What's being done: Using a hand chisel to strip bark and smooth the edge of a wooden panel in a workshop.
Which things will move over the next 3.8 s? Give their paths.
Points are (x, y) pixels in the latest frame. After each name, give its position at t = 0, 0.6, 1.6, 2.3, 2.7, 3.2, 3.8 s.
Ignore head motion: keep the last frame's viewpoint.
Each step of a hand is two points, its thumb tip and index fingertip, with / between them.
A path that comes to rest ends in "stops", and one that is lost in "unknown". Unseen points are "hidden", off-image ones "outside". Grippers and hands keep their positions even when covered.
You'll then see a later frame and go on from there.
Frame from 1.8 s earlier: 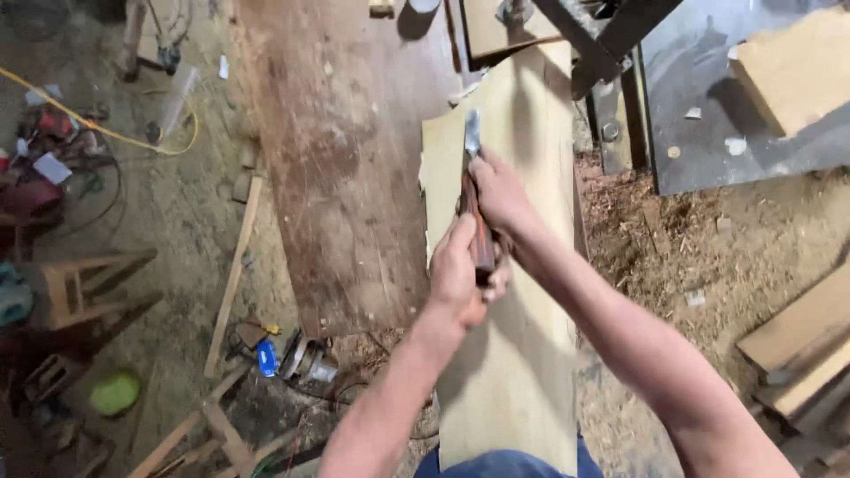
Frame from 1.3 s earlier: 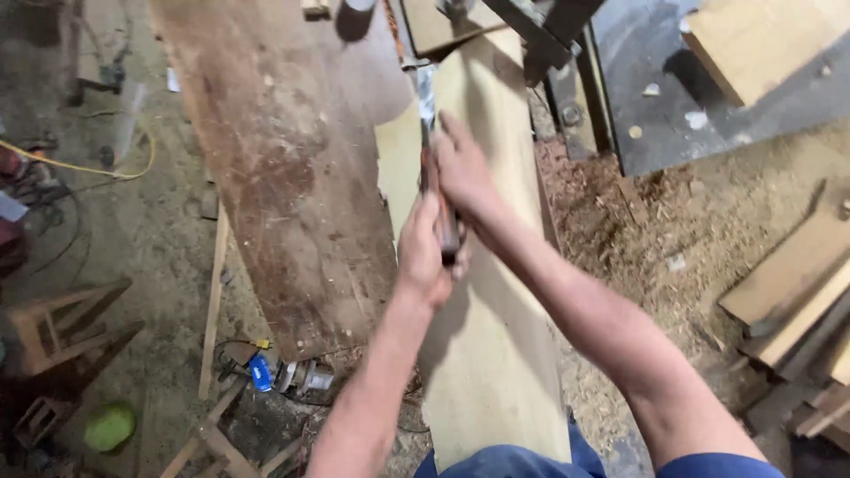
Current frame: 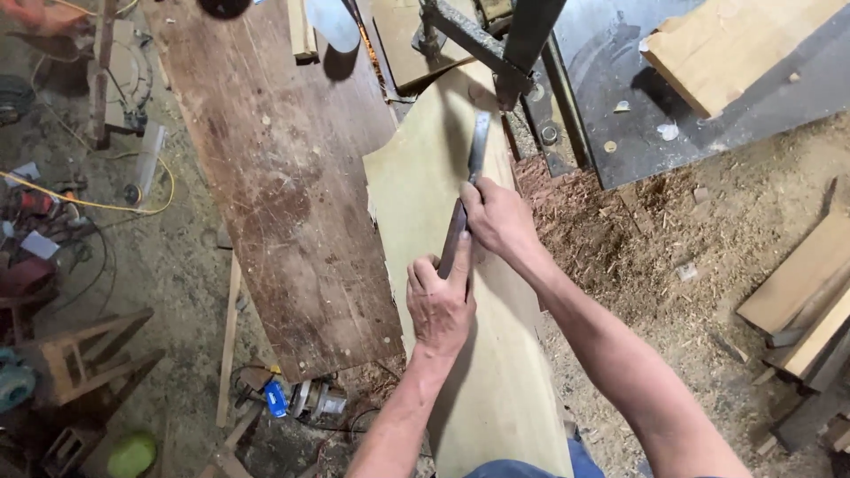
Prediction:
hand chisel with dark wooden handle: (469, 197) (466, 190) (465, 180) (472, 184) (470, 180) (472, 191) (465, 181)
left hand: (464, 267)/(466, 234) (473, 265)/(472, 223) (473, 256)/(474, 221) (482, 259)/(483, 220) (482, 253)/(483, 210) (481, 266)/(481, 227) (478, 251)/(479, 211)
right hand: (455, 187)/(466, 201) (466, 168)/(475, 188) (467, 160)/(479, 178) (470, 174)/(481, 184) (470, 170)/(482, 178) (465, 174)/(474, 175) (473, 151)/(474, 165)

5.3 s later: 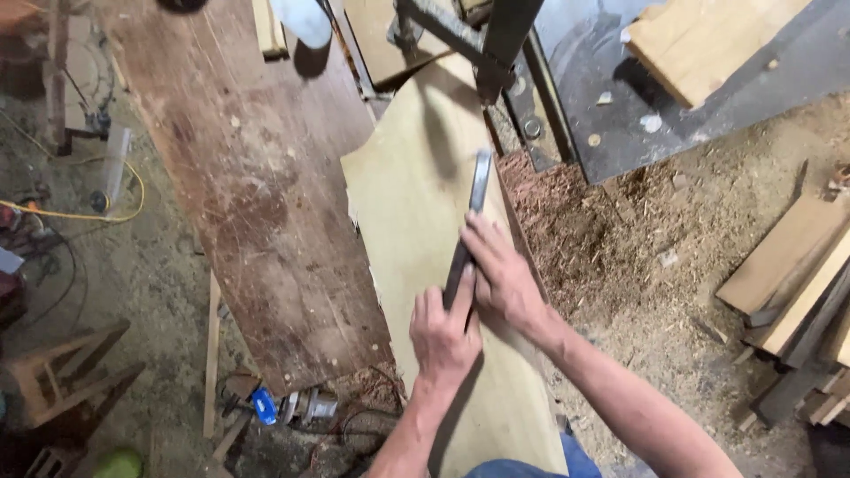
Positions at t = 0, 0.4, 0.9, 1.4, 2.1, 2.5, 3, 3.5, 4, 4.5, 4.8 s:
hand chisel with dark wooden handle: (470, 231) (470, 240) (460, 211) (440, 278) (442, 289) (449, 333) (457, 340) (434, 326) (379, 343) (393, 369) (386, 360)
left hand: (470, 298)/(472, 272) (473, 312)/(476, 280) (466, 281)/(467, 253) (451, 344)/(444, 312) (454, 357)/(447, 326) (455, 397)/(454, 371) (464, 404)/(457, 377) (434, 395)/(438, 364) (394, 404)/(384, 381) (403, 434)/(397, 414) (396, 427)/(390, 407)
right hand: (475, 262)/(460, 230) (478, 275)/(459, 239) (469, 249)/(451, 210) (451, 313)/(433, 275) (461, 327)/(436, 287) (465, 379)/(441, 333) (459, 388)/(450, 343) (452, 372)/(428, 324) (427, 395)/(396, 349) (428, 412)/(389, 380) (416, 404)/(382, 371)

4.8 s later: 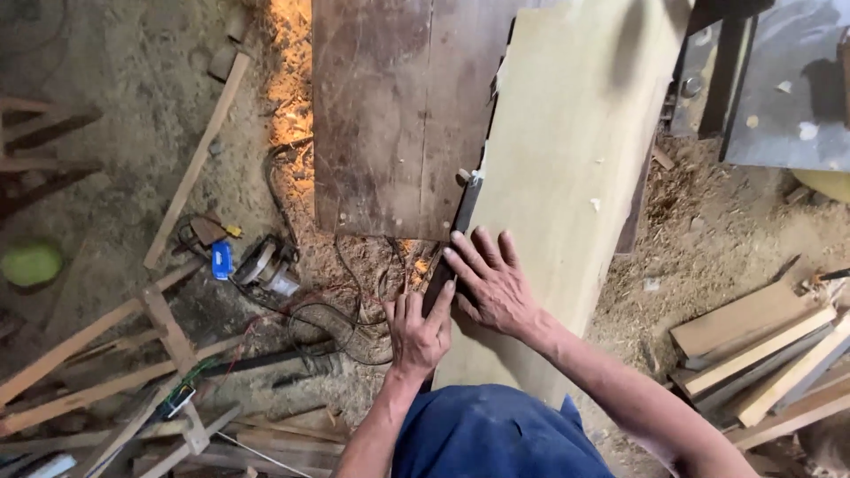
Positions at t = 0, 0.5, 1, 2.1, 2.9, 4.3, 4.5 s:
hand chisel with dark wooden handle: (454, 242) (452, 241) (447, 239) (453, 213) (453, 247) (463, 227) (440, 323)
left hand: (444, 304)/(455, 281) (439, 306)/(439, 277) (436, 289)/(428, 267) (440, 257)/(442, 238) (442, 303)/(434, 281) (456, 278)/(449, 249) (431, 364)/(427, 343)
right hand: (455, 296)/(443, 251) (479, 257)/(467, 216) (568, 121)/(586, 84) (577, 137)/(573, 113) (576, 135)/(571, 118) (565, 136)/(569, 116) (572, 131)/(571, 108)

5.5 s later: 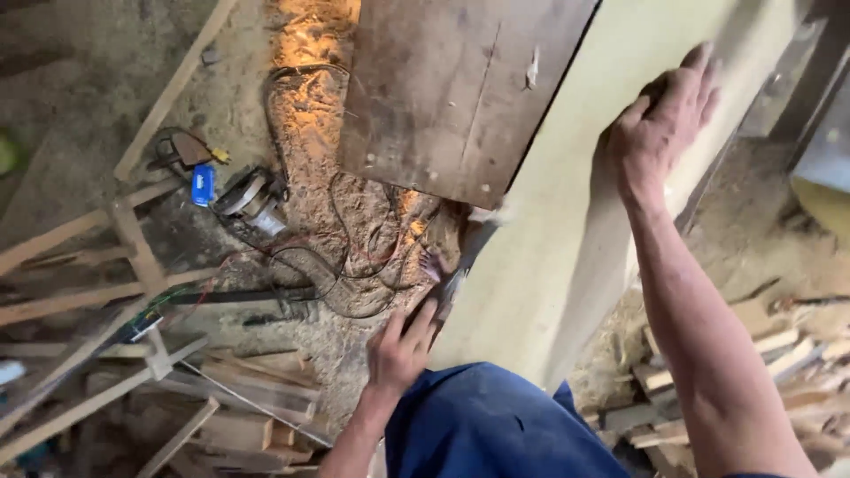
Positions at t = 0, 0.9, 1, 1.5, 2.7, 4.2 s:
hand chisel with dark wooden handle: (454, 281) (444, 325) (425, 375) (420, 372) (413, 347) (415, 347)
left hand: (432, 322)/(433, 304) (427, 374)/(426, 361) (413, 409)/(408, 393) (410, 405)/(406, 389) (396, 388)/(391, 367) (403, 388)/(396, 367)
right hand: (651, 108)/(651, 90) (650, 106)/(664, 74) (668, 102)/(684, 62) (654, 101)/(673, 49) (668, 71)/(710, 45) (649, 98)/(653, 67)

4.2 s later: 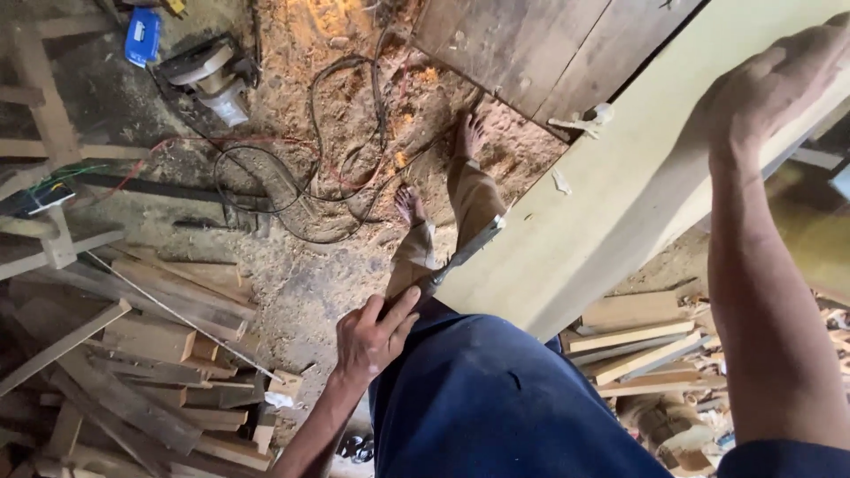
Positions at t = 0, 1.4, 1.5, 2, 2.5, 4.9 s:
hand chisel with dark wooden handle: (440, 274) (387, 340) (386, 340) (397, 322) (403, 299) (346, 215)
pale wooden panel: (711, 100) (711, 100) (711, 100) (711, 100) (728, 70) (679, 67)
left hand: (416, 313)/(417, 291) (372, 379)/(371, 362) (373, 381)/(372, 361) (370, 352)/(375, 338) (387, 341)/(381, 321) (324, 261)/(317, 233)
right hand: (773, 67)/(801, 31) (768, 72)/(779, 49) (766, 75)/(779, 53) (763, 84)/(748, 81) (838, 14)/(848, 16) (759, 33)/(805, 6)

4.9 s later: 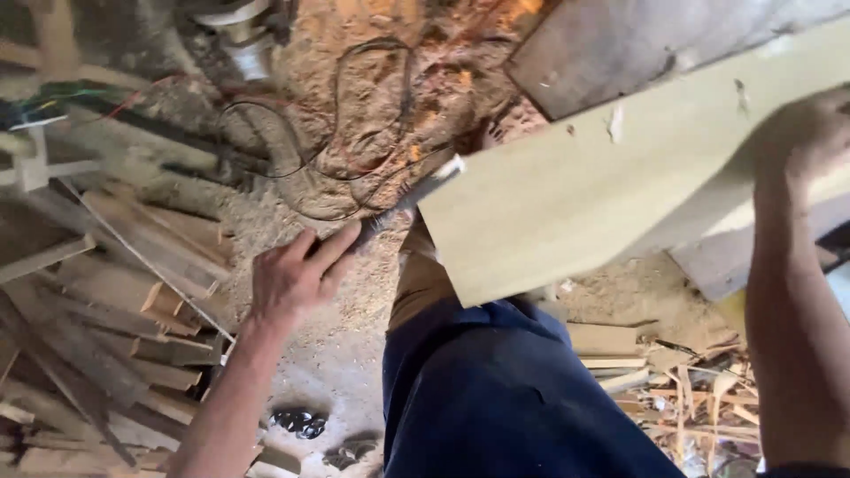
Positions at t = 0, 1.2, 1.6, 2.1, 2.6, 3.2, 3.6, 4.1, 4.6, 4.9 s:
hand chisel with dark wooden handle: (388, 215) (350, 203) (346, 180) (424, 285) (394, 304) (398, 307) (420, 293) (416, 303) (409, 309) (434, 289)
pale wooden panel: (711, 133) (742, 136) (756, 169) (709, 197) (707, 183) stops
left hand: (356, 257)/(357, 228) (334, 275)/(320, 244) (393, 243)/(371, 219) (399, 330)/(392, 292) (367, 345)/(367, 316) (357, 344)/(359, 312) (373, 326)/(383, 299) (371, 329)/(381, 302) (365, 336)/(373, 311) (371, 324)/(395, 292)
right hand: (790, 121)/(836, 107) (661, 126)/(733, 93) (428, 252)/(405, 192) (472, 339)/(480, 279) (472, 377)/(440, 348) (423, 364)/(393, 319) (418, 361)/(393, 310) (424, 362)/(398, 314) (426, 366)/(398, 321) (448, 353)/(417, 300)

